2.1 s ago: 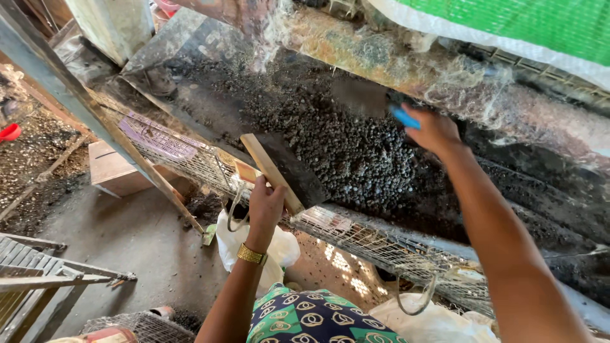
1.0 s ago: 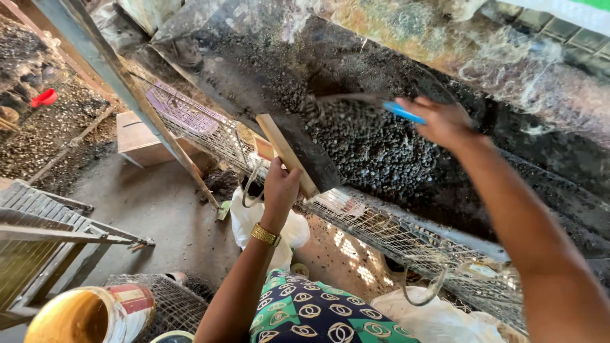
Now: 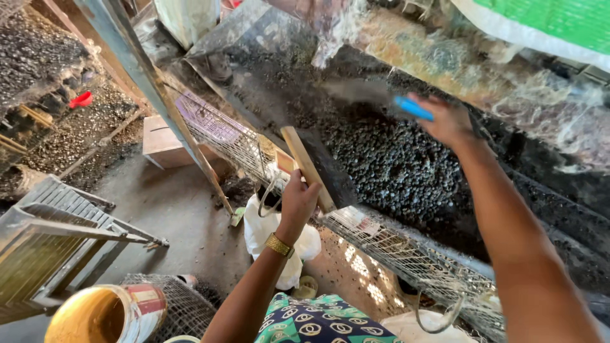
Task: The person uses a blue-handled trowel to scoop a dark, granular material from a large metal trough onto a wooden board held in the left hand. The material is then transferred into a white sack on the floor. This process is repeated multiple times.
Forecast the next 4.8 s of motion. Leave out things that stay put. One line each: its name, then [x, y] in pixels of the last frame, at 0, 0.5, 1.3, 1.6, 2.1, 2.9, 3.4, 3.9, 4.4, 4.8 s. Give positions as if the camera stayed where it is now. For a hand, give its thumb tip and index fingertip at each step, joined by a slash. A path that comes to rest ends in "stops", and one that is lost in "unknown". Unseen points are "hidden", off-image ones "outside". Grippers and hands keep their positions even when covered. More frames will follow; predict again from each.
blue-handled metal trowel: [383, 97] [389, 95] [457, 187] [460, 187] [460, 187] [457, 188] [454, 191] [472, 193] [469, 212] [470, 215]
wide metal scraper with wooden grip: [318, 169] [298, 144] [265, 79] [245, 76] [227, 54] [276, 63] [272, 53] [295, 64] [345, 107] [271, 34]
left hand: [318, 187]/[310, 173] [294, 158]/[293, 157] [268, 94]/[262, 83] [251, 86]/[245, 74] [229, 68]/[222, 53] [275, 72]/[267, 72] [267, 57]/[267, 61] [292, 63]/[296, 60] [338, 108]/[336, 102] [264, 37]/[266, 39]
right hand: [418, 119]/[408, 90] [419, 131]/[413, 102] [461, 231]/[480, 206] [464, 232]/[484, 206] [463, 232]/[483, 206] [459, 231]/[477, 205] [458, 232]/[477, 206] [474, 234]/[497, 211] [461, 252]/[485, 232] [462, 257]/[487, 235]

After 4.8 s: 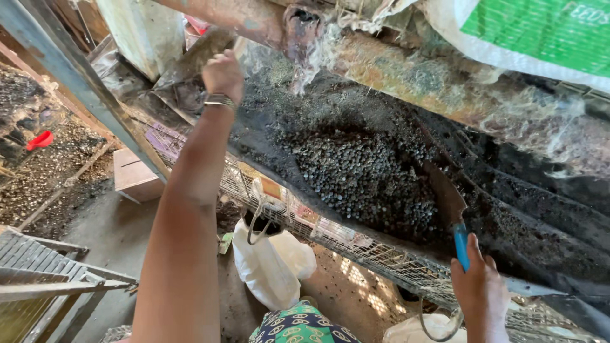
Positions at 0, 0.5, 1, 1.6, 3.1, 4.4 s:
wide metal scraper with wooden grip: [235, 55] [239, 62] [277, 63] [287, 86] [359, 129] [356, 138]
left hand: [228, 59]/[231, 60] [243, 67]/[236, 58] [283, 67]/[276, 74] [294, 91]/[290, 79] [354, 124]/[353, 134] [356, 132]/[348, 135]

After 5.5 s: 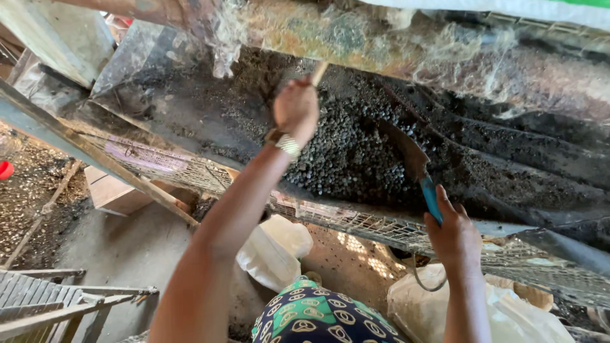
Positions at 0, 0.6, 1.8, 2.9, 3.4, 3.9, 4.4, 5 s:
blue-handled metal trowel: [420, 171] [430, 163] [395, 180] [397, 164] [375, 151] [370, 161] [414, 169] [395, 178]
wide metal scraper with wooden grip: [312, 84] [320, 106] [312, 104] [277, 134] [281, 135] [275, 131] [278, 136] [292, 148]
left hand: [309, 90]/[309, 94] [319, 118]/[313, 119] [308, 115]/[302, 118] [270, 136]/[268, 134] [271, 134]/[269, 136] [264, 134]/[264, 135] [271, 142]/[267, 141] [282, 150]/[279, 148]
right hand: [427, 218]/[438, 189] [440, 208]/[449, 177] [436, 220]/[423, 193] [433, 207]/[422, 178] [401, 192]/[393, 164] [400, 202]/[390, 175] [444, 213]/[442, 182] [406, 212]/[409, 191]

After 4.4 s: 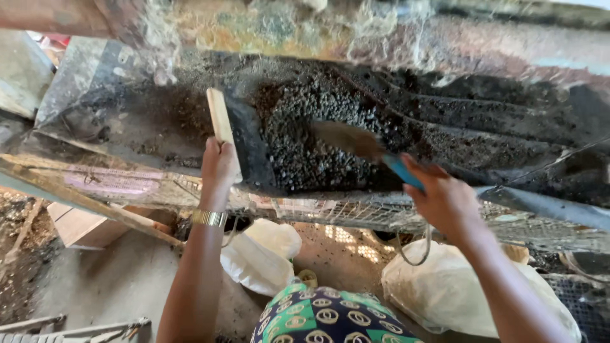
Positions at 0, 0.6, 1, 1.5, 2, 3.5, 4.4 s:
blue-handled metal trowel: [375, 152] [360, 164] [332, 162] [335, 165] [346, 169] [432, 184] [463, 203]
wide metal scraper with wooden grip: [238, 139] [256, 149] [257, 145] [251, 149] [237, 147] [370, 182] [391, 189]
left hand: [231, 147]/[228, 146] [245, 154]/[243, 152] [250, 150]/[247, 151] [242, 153]/[240, 152] [221, 155]/[224, 154] [346, 185]/[348, 182] [364, 193]/[367, 191]
right hand: [408, 189]/[402, 160] [375, 194]/[376, 174] [344, 191]/[345, 174] [354, 183]/[351, 172] [367, 184]/[363, 173] [472, 219]/[455, 202] [519, 250]/[494, 229]

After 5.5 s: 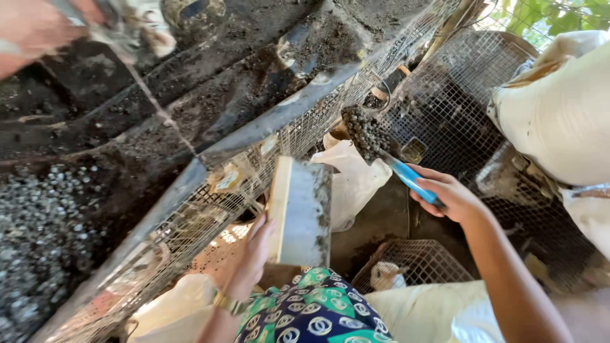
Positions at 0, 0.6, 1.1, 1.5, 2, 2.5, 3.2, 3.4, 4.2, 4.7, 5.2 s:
blue-handled metal trowel: [385, 156] [356, 169] [356, 205] [353, 196] [334, 205] [330, 207] [339, 209] [341, 226] [304, 219] [291, 194] outside
wide metal scraper with wooden grip: [300, 212] [281, 232] [280, 235] [269, 245] [215, 274] [136, 288] [146, 272] [134, 279] [100, 304] outside outside
left hand: [273, 221]/[275, 207] [256, 243]/[252, 232] [253, 245]/[253, 232] [236, 267]/[233, 253] [178, 315]/[181, 284] outside/[86, 318] [101, 334]/[99, 300] outside/[81, 314] outside/[56, 316] outside outside
right hand: [416, 182]/[403, 167] [369, 186]/[368, 176] [372, 213]/[373, 215] [356, 194]/[366, 193] [348, 219]/[341, 211] [343, 231]/[339, 212] [347, 231]/[341, 209] [357, 241]/[347, 223] [323, 233]/[313, 216] [349, 233]/[329, 195] [70, 309]/[18, 316]

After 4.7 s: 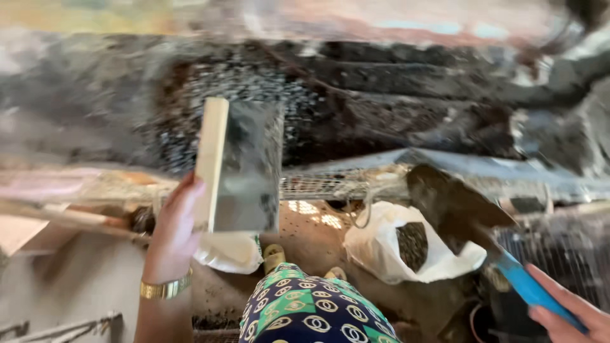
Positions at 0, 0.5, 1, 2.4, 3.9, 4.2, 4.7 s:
blue-handled metal trowel: [486, 240] [249, 148] [261, 113] [287, 107] [258, 133] [258, 134] [261, 137]
wide metal scraper with wooden grip: [239, 166] [125, 145] [112, 135] [154, 140] [161, 146] [162, 148] [162, 153]
left hand: [202, 196]/[212, 172] [108, 162]/[110, 157] [102, 150]/[105, 147] [143, 152]/[146, 153] [153, 159]/[153, 157] [152, 161]/[153, 159] [149, 166]/[151, 164]
right hand: [529, 309]/[524, 268] [298, 185]/[280, 165] [295, 154]/[278, 131] [296, 134]/[301, 118] [272, 151]/[278, 142] [276, 150]/[280, 142] [279, 152]/[283, 144]

